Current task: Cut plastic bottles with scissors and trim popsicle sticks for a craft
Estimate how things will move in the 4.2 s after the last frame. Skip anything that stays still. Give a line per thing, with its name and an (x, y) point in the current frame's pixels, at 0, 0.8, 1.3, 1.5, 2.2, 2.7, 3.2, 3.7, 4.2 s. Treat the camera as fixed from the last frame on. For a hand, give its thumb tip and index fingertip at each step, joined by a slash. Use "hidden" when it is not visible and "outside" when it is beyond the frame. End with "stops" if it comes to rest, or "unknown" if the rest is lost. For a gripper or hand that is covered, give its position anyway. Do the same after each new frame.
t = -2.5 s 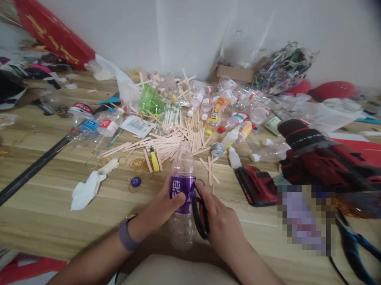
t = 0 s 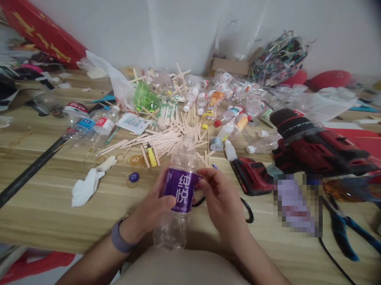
clear plastic bottle: (178, 194) (179, 201) (185, 202) (183, 202) (187, 205) (176, 194) (169, 176) (138, 197) (159, 199)
purple bottle label: (180, 189) (180, 204) (183, 212) (184, 206) (189, 206) (177, 203) (191, 223) (233, 223) (234, 203)
left hand: (177, 196)/(175, 164) (187, 217)/(179, 177) (193, 220)/(188, 195) (187, 215)/(186, 185) (192, 237)/(181, 180) (188, 214)/(175, 175) (182, 182)/(179, 174) (124, 155)/(149, 159) (152, 174)/(169, 167)
right hand: (201, 178)/(197, 175) (197, 211)/(200, 199) (188, 237)/(199, 258) (195, 231)/(204, 249) (181, 206)/(206, 203) (188, 225)/(202, 249) (204, 195)/(207, 219) (216, 190)/(222, 187) (218, 169)/(215, 170)

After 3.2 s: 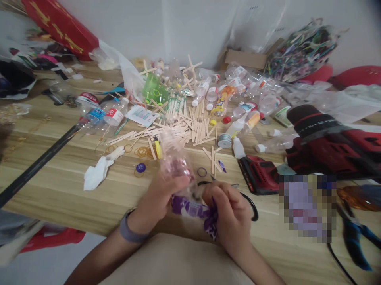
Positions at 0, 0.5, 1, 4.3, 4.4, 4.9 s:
clear plastic bottle: (177, 168) (146, 185) (166, 188) (180, 198) (182, 199) (176, 180)
black scissors: (227, 192) (227, 192) (227, 192) (227, 192) (227, 192) (222, 179)
purple bottle label: (196, 214) (238, 219) (239, 201) hidden hidden hidden
left hand: (189, 174)/(186, 166) (134, 144)/(157, 149) (161, 164)/(177, 159) (184, 172)/(189, 173) (183, 170)/(190, 171) (177, 162)/(183, 155)
right hand: (211, 189)/(213, 212) (222, 186)/(229, 183) (225, 165)/(221, 166) (254, 259)/(244, 250) (241, 223)/(240, 209) (235, 192)/(233, 183)

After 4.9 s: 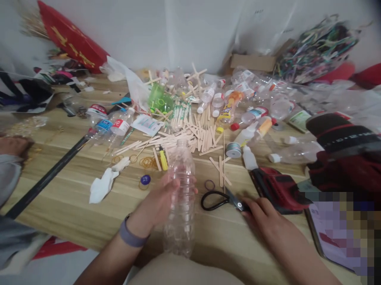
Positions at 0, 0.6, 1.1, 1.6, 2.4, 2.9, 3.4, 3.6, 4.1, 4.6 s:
clear plastic bottle: (180, 199) (181, 205) (198, 208) (187, 198) (189, 196) (189, 195) (187, 196) (187, 198) (185, 203) (186, 210)
black scissors: (232, 202) (221, 186) (223, 182) (257, 183) (241, 220) (239, 221) (241, 197) (238, 188) (238, 201) (217, 214)
left hand: (181, 180)/(188, 169) (190, 183)/(199, 180) (193, 196)/(204, 177) (181, 174)/(197, 169) (187, 176)/(198, 171) (196, 188)/(200, 180) (200, 199)/(198, 179) (201, 198)/(197, 180) (199, 199)/(197, 182) (201, 202)/(200, 189)
right hand: (247, 211)/(244, 199) (234, 194)/(231, 180) (222, 176)/(226, 167) (245, 171)/(243, 163) (220, 194)/(212, 185) (224, 196)/(215, 189) (222, 196)/(219, 210) (217, 194)/(217, 213) (215, 194)/(217, 217) (220, 198)/(217, 202)

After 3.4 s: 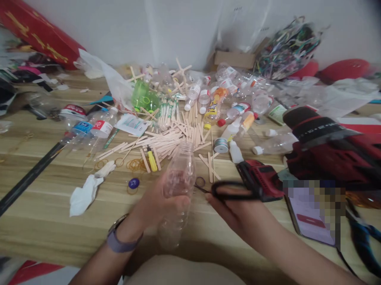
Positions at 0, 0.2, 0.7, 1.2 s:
clear plastic bottle: (177, 196) (176, 198) (175, 203) (177, 210)
black scissors: (229, 191) (226, 183) (227, 197) (208, 212)
left hand: (190, 198)/(187, 178) (190, 197)/(186, 178) (189, 198)/(186, 181) (191, 201)/(189, 187)
right hand: (210, 192)/(209, 206) (206, 191)/(207, 209) (204, 191)/(207, 213) (209, 194)/(206, 198)

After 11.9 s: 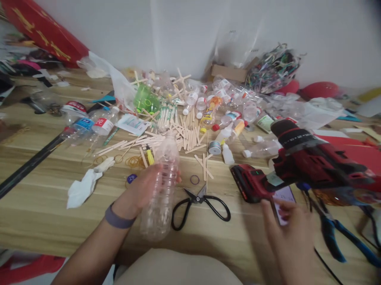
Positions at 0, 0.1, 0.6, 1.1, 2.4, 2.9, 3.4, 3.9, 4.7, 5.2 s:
clear plastic bottle: (161, 188) (162, 197) (156, 211) (169, 201) (170, 187) (166, 188) (170, 192) (165, 203) (169, 194) (162, 205)
black scissors: (199, 203) (199, 203) (194, 191) (205, 187) (202, 197) (199, 208) (200, 213) (203, 217) (199, 215) (205, 219)
left hand: (166, 164)/(175, 167) (171, 170)/(180, 175) (169, 187)/(181, 190) (168, 170)/(189, 178) (173, 183)/(179, 162) (167, 174)/(178, 166) (167, 170)/(178, 167) (165, 166)/(183, 177) (158, 171)/(176, 166) (160, 166)/(186, 177)
right hand: (262, 195)/(267, 199) (228, 212)/(230, 213) (210, 196)/(209, 199) (201, 192)/(203, 167) (226, 184)/(202, 205) (220, 188)/(199, 213) (215, 194)/(191, 208) (220, 218)/(189, 215) (224, 202)/(188, 217) (211, 230)/(189, 216)

